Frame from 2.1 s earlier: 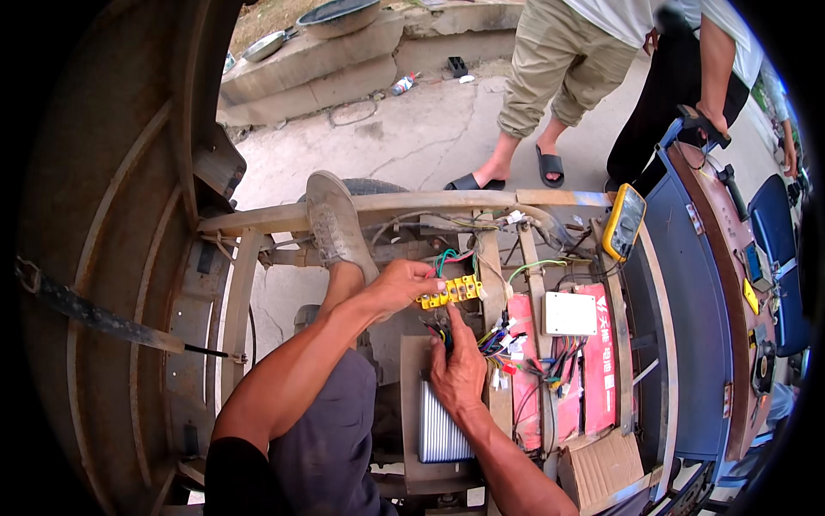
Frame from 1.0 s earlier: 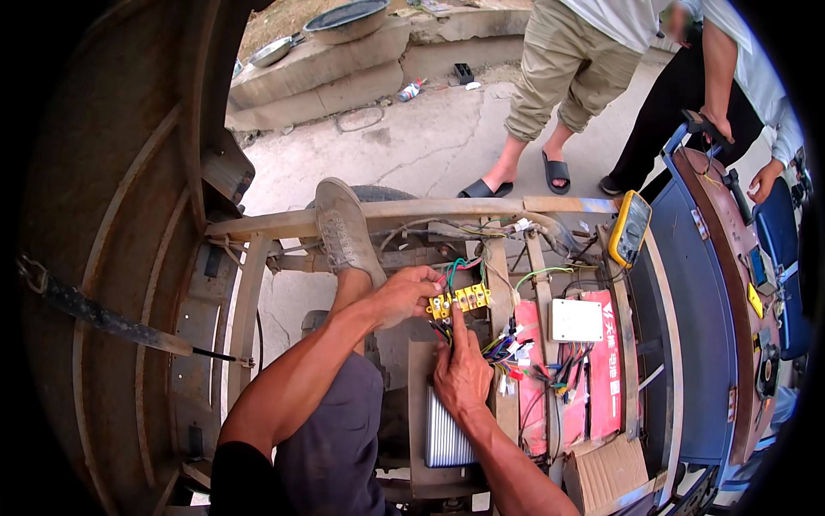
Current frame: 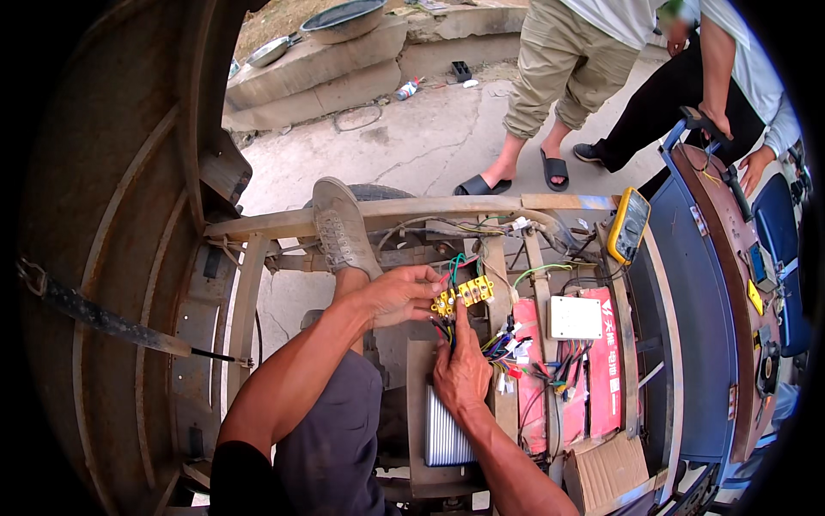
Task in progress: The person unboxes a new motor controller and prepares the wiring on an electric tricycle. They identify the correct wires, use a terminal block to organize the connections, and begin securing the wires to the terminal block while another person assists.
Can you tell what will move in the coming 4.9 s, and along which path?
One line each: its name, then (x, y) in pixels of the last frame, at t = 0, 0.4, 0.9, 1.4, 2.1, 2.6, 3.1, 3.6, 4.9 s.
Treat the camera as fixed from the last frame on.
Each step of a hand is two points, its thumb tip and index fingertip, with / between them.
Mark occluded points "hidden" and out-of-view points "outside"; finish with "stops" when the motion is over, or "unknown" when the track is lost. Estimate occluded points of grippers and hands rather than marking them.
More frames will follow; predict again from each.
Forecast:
right hand: (445, 348)/(467, 302) (445, 348)/(466, 302) (445, 344)/(468, 301) (445, 345)/(468, 301) (444, 348)/(466, 302) (442, 345)/(460, 302) (450, 338)/(456, 339) (449, 341)/(458, 336) (447, 333)/(451, 331)

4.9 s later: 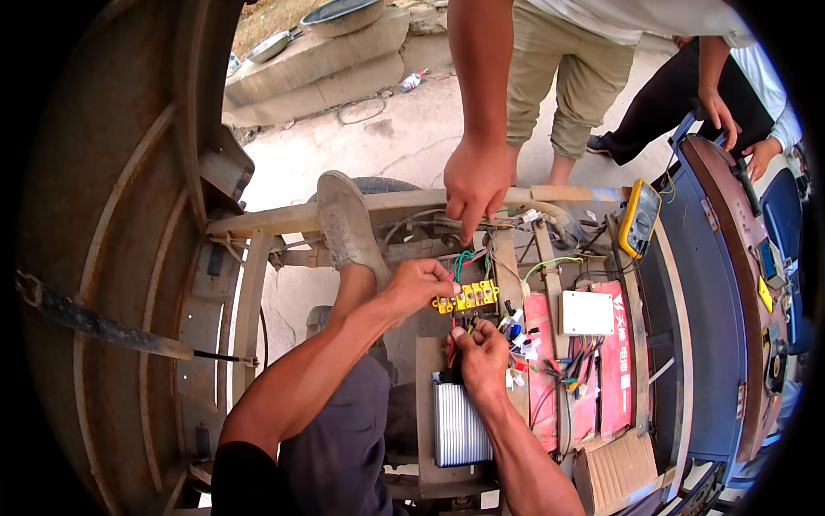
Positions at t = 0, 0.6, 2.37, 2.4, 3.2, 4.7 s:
left hand: (460, 288)/(451, 285) (461, 290)/(452, 287) (443, 305)/(453, 290) (443, 305)/(453, 290) (450, 308)/(460, 293) (441, 306)/(457, 290)

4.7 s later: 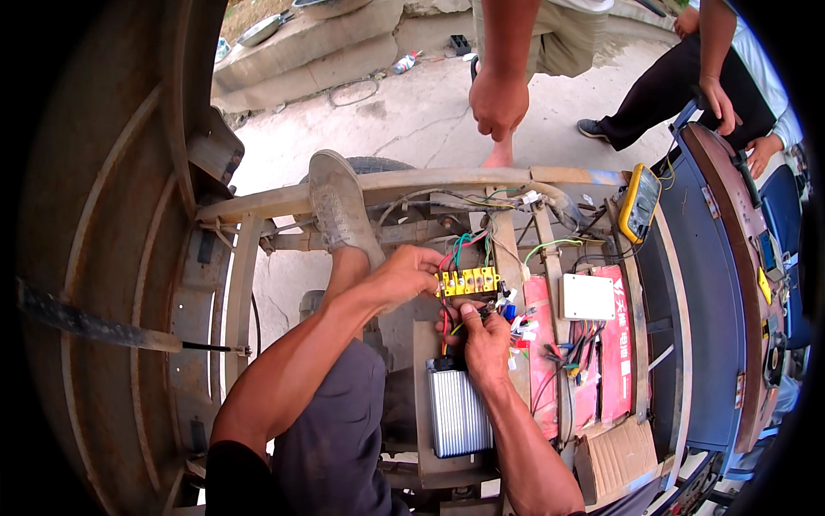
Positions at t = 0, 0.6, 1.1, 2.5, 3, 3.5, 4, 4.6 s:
right hand: (467, 304)/(453, 306) (477, 306)/(459, 301) (465, 320)/(463, 306) (462, 326)/(470, 308) (464, 326)/(473, 315) (472, 326)/(473, 321) (469, 326)/(467, 321) (465, 327)/(464, 319)

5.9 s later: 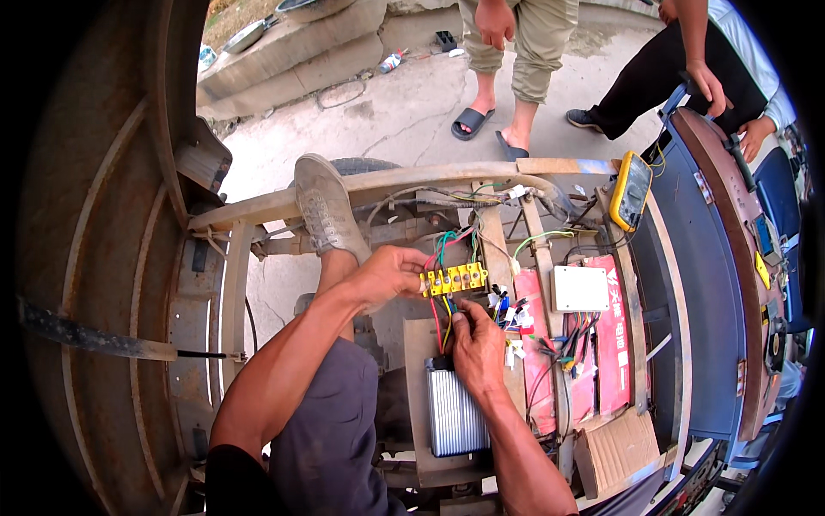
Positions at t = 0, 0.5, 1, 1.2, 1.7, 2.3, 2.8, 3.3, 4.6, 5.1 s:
bunch of colored controller wires: (447, 320) (450, 320) (451, 321) (452, 324) (457, 331) (459, 335) (459, 334) (460, 330) (457, 326) (459, 320)
right hand: (461, 316)/(463, 311) (468, 316)/(467, 318) (462, 322)/(464, 317) (465, 328)/(468, 321) (480, 322)/(468, 329) (486, 328)/(475, 331) (488, 332)/(480, 327) (486, 333)/(480, 327) (473, 327)/(468, 321) (467, 319)/(470, 324)

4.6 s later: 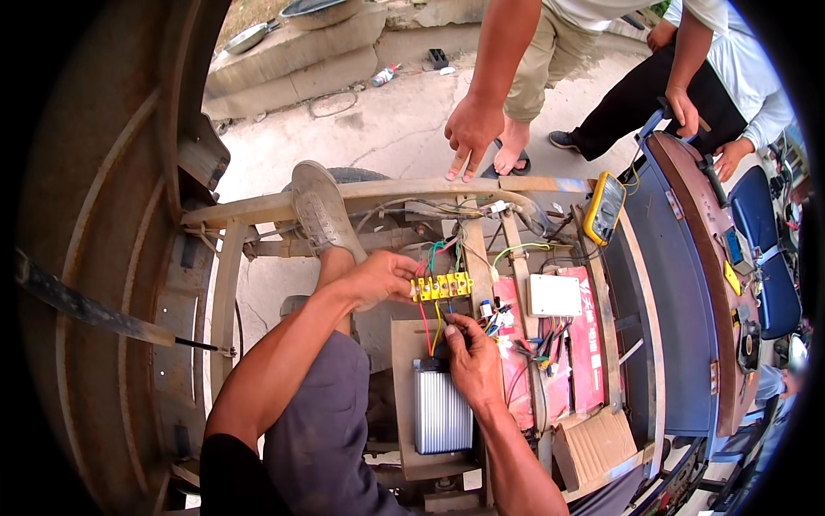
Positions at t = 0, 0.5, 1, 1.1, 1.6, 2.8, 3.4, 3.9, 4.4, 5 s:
left hand: (415, 292)/(428, 278) (416, 295)/(431, 281) (419, 299)/(434, 288) (419, 298)/(434, 286) (421, 297)/(433, 282) (429, 299)/(432, 285) stops
right hand: (454, 329)/(450, 323) (448, 322)/(451, 327) (445, 315)/(449, 321) (445, 315)/(449, 321) (441, 315)/(447, 322) (437, 320)/(440, 325) (445, 323)/(453, 320) (456, 332)/(455, 334) (460, 333)/(459, 342) (459, 336)/(461, 324)

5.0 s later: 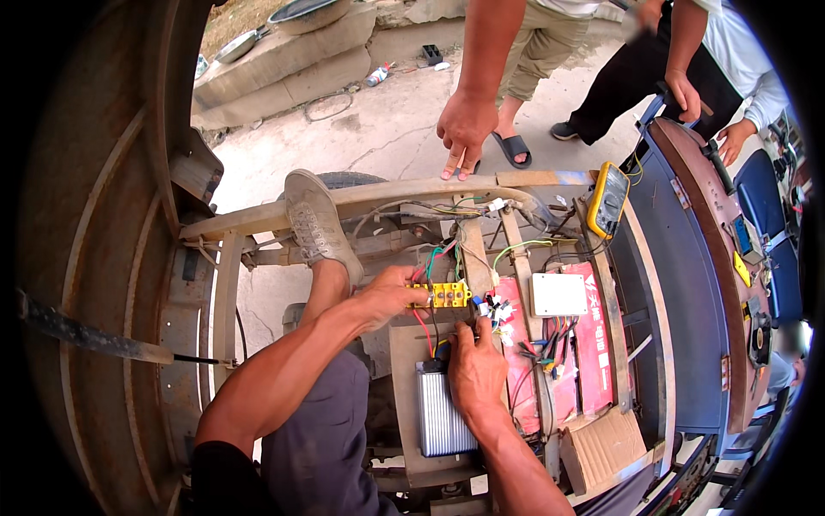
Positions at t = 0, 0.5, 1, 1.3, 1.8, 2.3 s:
right hand: (460, 340)/(462, 328) (470, 328)/(470, 317) (451, 328)/(454, 305) (447, 301)/(462, 277) (447, 295)/(460, 282) (448, 295)/(461, 283)

